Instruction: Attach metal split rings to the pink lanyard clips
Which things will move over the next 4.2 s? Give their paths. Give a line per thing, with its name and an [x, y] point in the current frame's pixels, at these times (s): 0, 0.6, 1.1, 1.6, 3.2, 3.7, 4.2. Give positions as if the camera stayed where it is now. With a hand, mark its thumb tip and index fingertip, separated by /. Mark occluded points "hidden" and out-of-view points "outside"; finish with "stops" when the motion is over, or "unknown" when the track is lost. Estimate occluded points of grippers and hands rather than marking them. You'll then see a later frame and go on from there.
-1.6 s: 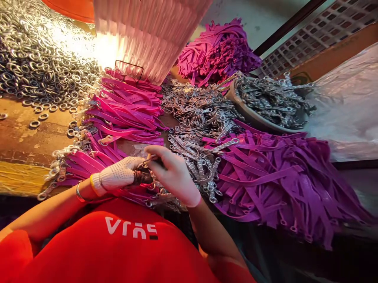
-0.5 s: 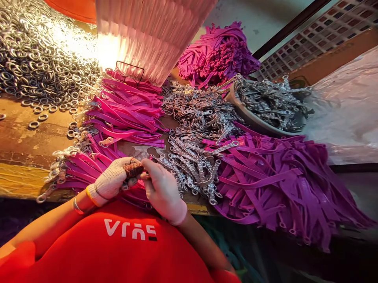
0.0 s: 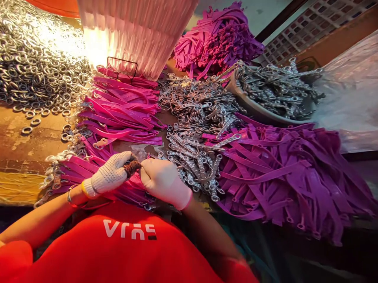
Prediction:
pink lanyard with metal clip: hidden hidden [131, 120] [124, 134] [118, 157] hidden hidden
silver strip with looped ends: [141, 165] [159, 151] [160, 156] [148, 159] [163, 175] hidden hidden
left hand: [140, 164]/[135, 172] [153, 123]/[151, 118] [144, 134]/[147, 132] [145, 157]/[147, 153] [92, 154]/[98, 157] [129, 156]/[139, 169] [136, 167]/[139, 169]
right hand: [141, 168]/[141, 173] [160, 154]/[153, 151] [162, 159]/[156, 151] [149, 161]/[144, 152] [149, 178]/[155, 173] [172, 135]/[174, 135] [142, 169]/[135, 162]

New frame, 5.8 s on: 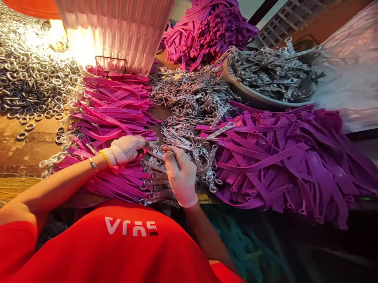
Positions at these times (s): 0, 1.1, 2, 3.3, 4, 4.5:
pink lanyard with metal clip: hidden [112, 145] [107, 172] hidden hidden hidden
silver strip with looped ends: [166, 149] [141, 166] [158, 171] hidden hidden hidden
silver strip with looped ends: hidden hidden hidden [133, 166] [144, 151] [150, 154]
right hand: [167, 154]/[162, 149] [142, 172]/[139, 160] [155, 173]/[159, 169] [134, 167]/[130, 160] [142, 159]/[144, 159] [151, 158]/[147, 150]

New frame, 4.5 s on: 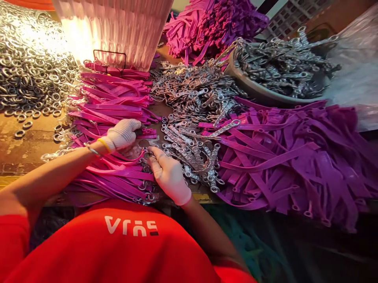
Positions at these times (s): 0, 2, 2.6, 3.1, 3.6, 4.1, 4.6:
handful of metal rings: hidden [110, 171] [116, 183] hidden hidden hidden hidden
pink lanyard with metal clip: hidden hidden hidden hidden [115, 127] [95, 149] [107, 152]
silver strip with looped ends: hidden hidden [130, 166] [136, 161] [148, 155] [129, 163] [137, 163]
right hand: [150, 157]/[146, 149] [169, 126]/[169, 125] [131, 168]/[127, 163] [136, 166]/[136, 158] [150, 159]/[146, 150] [133, 168]/[129, 162] [140, 165]/[136, 159]

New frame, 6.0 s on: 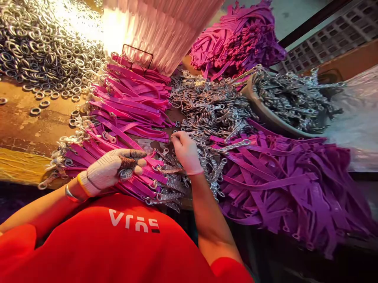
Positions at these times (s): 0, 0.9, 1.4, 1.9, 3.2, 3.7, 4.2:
pink lanyard with metal clip: hidden hidden hidden [127, 115] [126, 156] hidden hidden
silver strip with looped ends: [174, 138] [153, 167] [155, 157] [155, 156] [163, 179] hidden hidden
left hand: [140, 160]/[145, 155] [144, 168]/[144, 168] [153, 156]/[146, 162] [148, 124]/[147, 122] [103, 156]/[114, 154] [140, 175]/[156, 171] [156, 165]/[147, 173]
right hand: [173, 139]/[170, 138] [152, 170]/[147, 167] [150, 165]/[150, 159] [154, 160]/[150, 158] [164, 174]/[157, 178] [156, 182]/[150, 181] [158, 175]/[151, 165]

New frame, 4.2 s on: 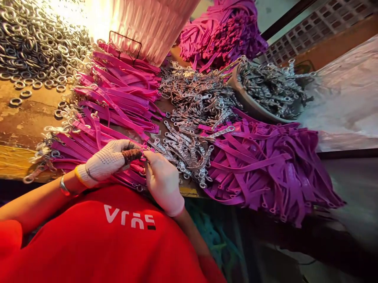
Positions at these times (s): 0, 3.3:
left hand: [144, 151]/[136, 160] [117, 169]/[120, 167]
right hand: [148, 163]/[141, 154] [189, 154]/[195, 149]

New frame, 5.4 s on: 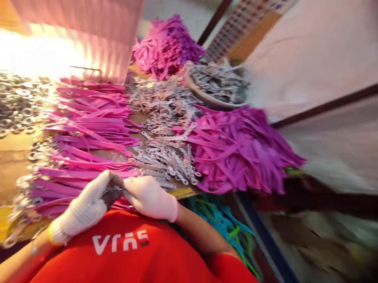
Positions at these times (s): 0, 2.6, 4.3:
left hand: [133, 184]/[127, 183] [121, 177]/[120, 180] [114, 181]/[118, 167]
right hand: [122, 193]/[125, 195] [122, 179]/[121, 166] unknown

